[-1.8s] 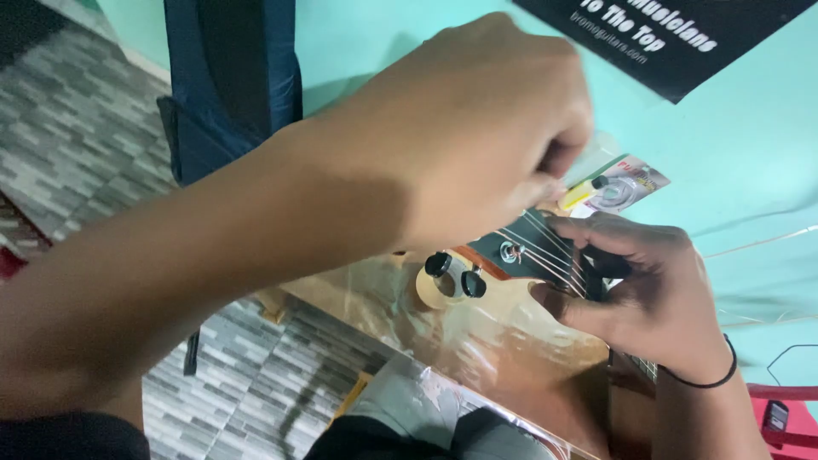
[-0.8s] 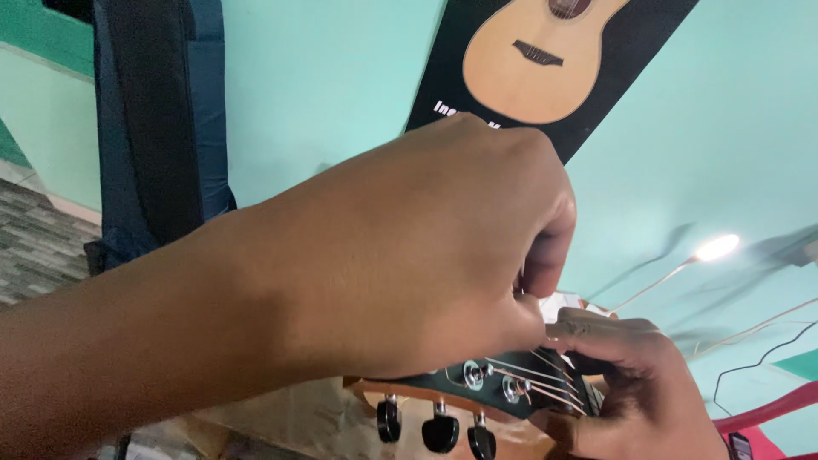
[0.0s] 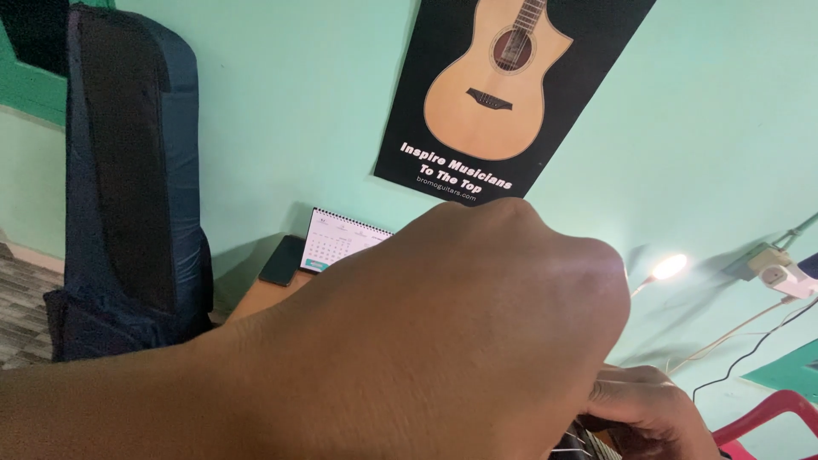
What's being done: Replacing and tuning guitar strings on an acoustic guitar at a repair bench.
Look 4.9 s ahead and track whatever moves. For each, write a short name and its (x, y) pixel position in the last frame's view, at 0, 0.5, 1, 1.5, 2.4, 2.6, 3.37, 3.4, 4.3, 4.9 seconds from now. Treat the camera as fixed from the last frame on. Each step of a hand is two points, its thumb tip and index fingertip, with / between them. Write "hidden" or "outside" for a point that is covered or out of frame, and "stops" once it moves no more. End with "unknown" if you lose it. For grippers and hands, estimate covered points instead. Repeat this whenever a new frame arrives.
wooden acoustic guitar with black headstock: (584, 446) (587, 444) (573, 440) (545, 428) (541, 424) (545, 423) (544, 426) stops
left hand: (489, 378)/(480, 376) (501, 386)/(482, 374) (490, 367)/(471, 379) (455, 355)/(440, 364) (459, 357)/(431, 355) (470, 380)/(459, 356) (454, 360)/(434, 362) (454, 359)/(436, 362) (457, 362)/(436, 361) (466, 357)/(437, 361)
right hand: (584, 454)/(521, 399) (586, 448)/(536, 393) (561, 444)/(504, 410) outside/(483, 381) outside/(478, 381) (482, 445)/(480, 364) outside/(474, 384) outside/(473, 386) outside/(472, 381) (498, 459)/(474, 389)

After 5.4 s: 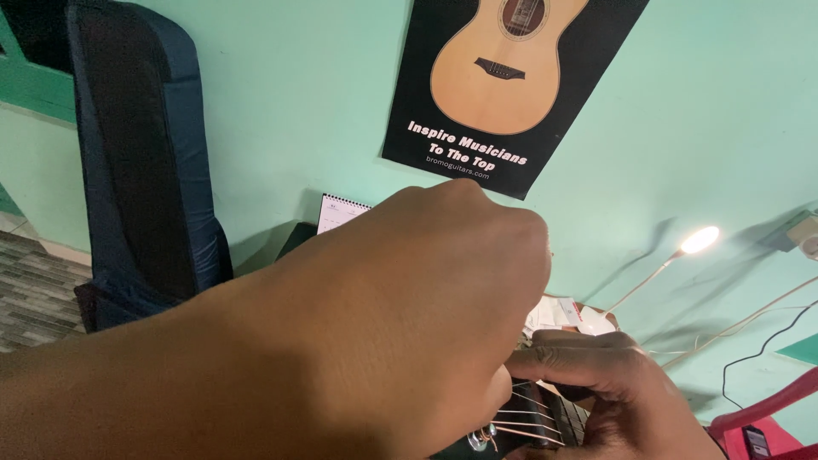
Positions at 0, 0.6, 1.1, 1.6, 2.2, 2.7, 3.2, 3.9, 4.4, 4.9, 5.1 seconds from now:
wooden acoustic guitar with black headstock: (543, 415) (509, 405) (507, 408) (514, 411) (513, 416) (507, 404) (501, 388) (512, 409) (484, 423) (471, 422) (466, 422)
thin steel guitar string: (537, 385) (493, 357) (491, 361) (506, 373) (501, 377) (503, 368) (485, 358) hidden hidden hidden hidden
left hand: (463, 343)/(432, 356) (470, 360)/(429, 355) (449, 359)/(414, 350) (442, 360)/(392, 329) (451, 357)/(389, 355) (450, 351)/(404, 341) (455, 331)/(428, 352) (336, 313)/(331, 319) (276, 366)/outside (399, 438)/outside (384, 412)/outside
right hand: (497, 458)/(467, 377) (498, 448)/(476, 365) (502, 449)/(477, 362) (498, 455)/(474, 374) (495, 459)/(474, 374) (475, 444)/(457, 374) (475, 402)/(434, 366) (367, 387)/(355, 347) (335, 413)/(331, 379) (323, 403)/(319, 370) (321, 400)/(318, 368)

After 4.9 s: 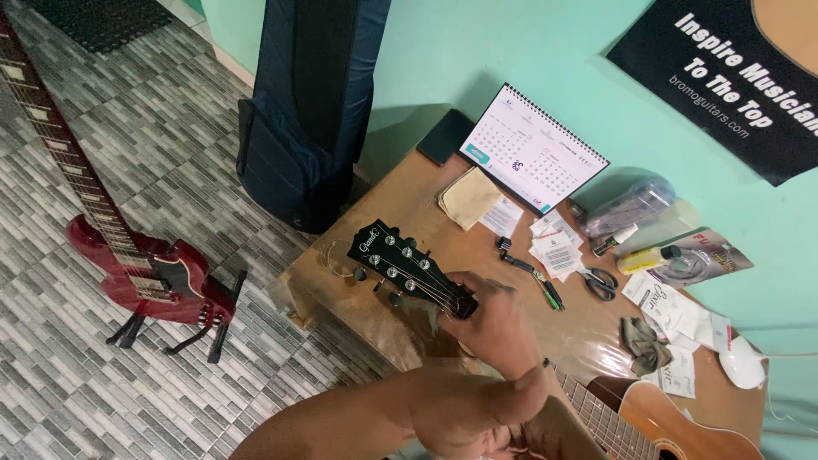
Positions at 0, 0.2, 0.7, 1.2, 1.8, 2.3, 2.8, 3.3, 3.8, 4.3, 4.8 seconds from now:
wooden acoustic guitar with black headstock: (598, 417) (595, 416) (527, 339) (661, 430) outside outside outside outside outside outside outside
thin steel guitar string: hidden hidden (504, 307) (640, 381) outside outside outside outside outside outside outside
left hand: (535, 407)/outside (525, 371)/(571, 458) (344, 258)/(378, 227) (451, 458)/(500, 304) outside/(521, 403) outside/(561, 447) outside outside/(643, 445) outside outside outside
right hand: (440, 314)/(446, 280) (441, 310)/(446, 278) (507, 362)/(508, 305) outside/(656, 369) outside outside outside outside outside outside outside

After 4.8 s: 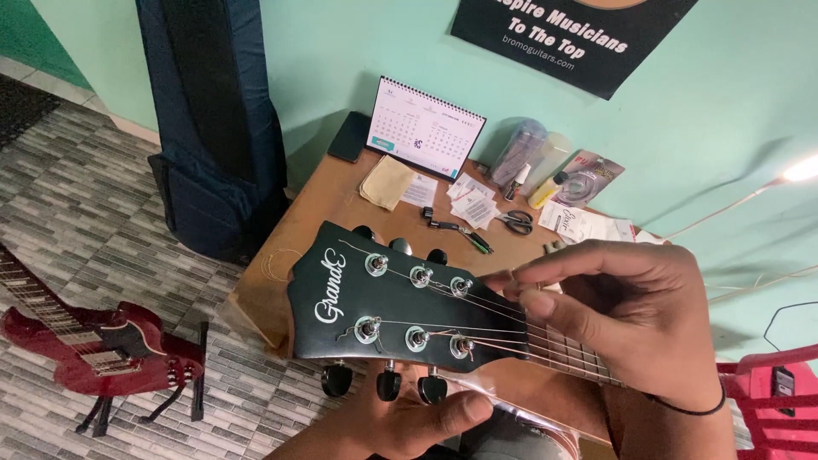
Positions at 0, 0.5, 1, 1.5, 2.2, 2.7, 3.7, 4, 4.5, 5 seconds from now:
wooden acoustic guitar with black headstock: (524, 335) (524, 336) (523, 335) (538, 331) (532, 319) (531, 320) (520, 318) (522, 317) (464, 285) (505, 308)
thin steel guitar string: (505, 293) (486, 286) (490, 275) (505, 275) (512, 277) (512, 279) (479, 273) (423, 243) (366, 225) (354, 234)
left hand: (473, 400)/(471, 319) (474, 401)/(491, 316) (469, 389)/(469, 334) (485, 395)/(501, 361) (481, 379)/(443, 314) (482, 385)/(449, 318) (461, 360)/(425, 282) (424, 350)/(391, 306) (340, 280)/(358, 255) (347, 268)/(349, 262)
right hand: (524, 301)/(520, 281) (517, 294)/(502, 280) (527, 271)/(545, 235) (542, 273)/(575, 238) (560, 281)/(571, 255) (561, 284)/(571, 258) (491, 280)/(492, 273) (428, 252)/(416, 221) (365, 229)/(362, 217) (357, 240)/(356, 230)

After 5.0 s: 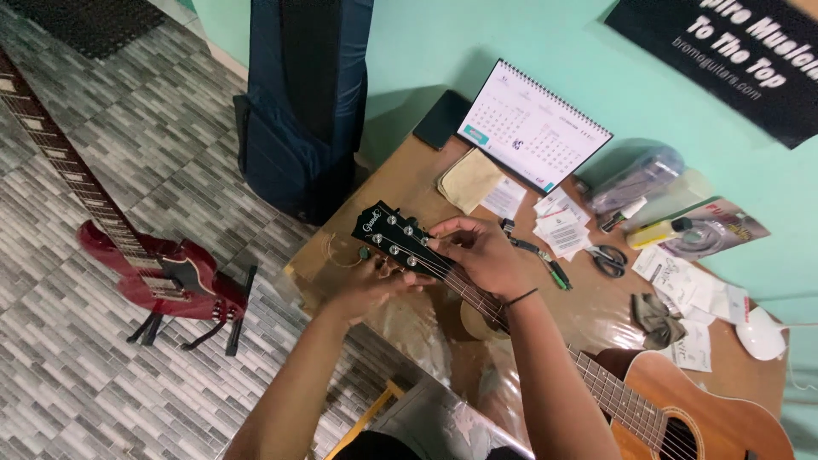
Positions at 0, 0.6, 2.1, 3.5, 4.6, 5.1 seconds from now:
left hand: (413, 276)/(413, 264) (398, 212)/(395, 210) (423, 225)/(412, 222) (415, 231)/(421, 202) stops

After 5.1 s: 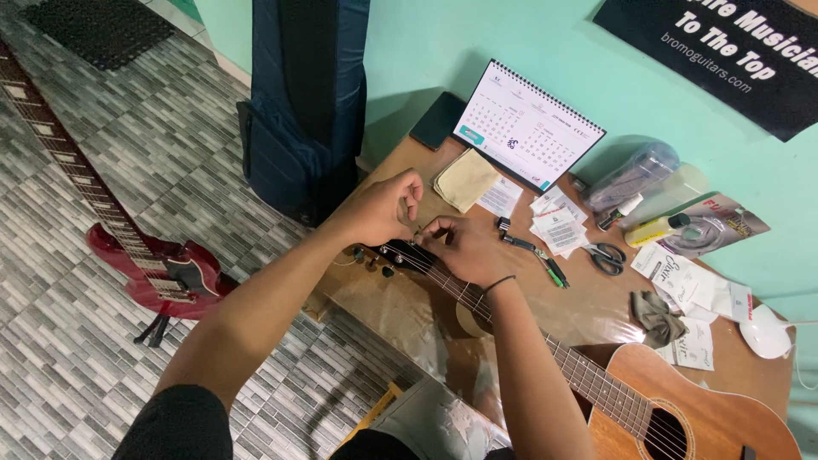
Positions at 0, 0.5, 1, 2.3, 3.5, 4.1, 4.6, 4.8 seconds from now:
thin steel guitar string: (415, 236) (415, 237) (419, 237) (424, 241) (431, 223) stops
left hand: (409, 233)/(417, 199) (408, 236)/(415, 206) (411, 233)/(425, 208) (406, 219)/(410, 200) (428, 219)/(428, 204) (422, 226)/(417, 223) (423, 228)/(419, 233) (423, 229)/(419, 234)
right hand: (421, 244)/(419, 239) (420, 245)/(419, 239) (419, 243)/(417, 236) (444, 259)/(438, 251) (436, 230)/(432, 226) (444, 235)/(441, 232) (451, 243)/(442, 229) (444, 240)/(433, 223)

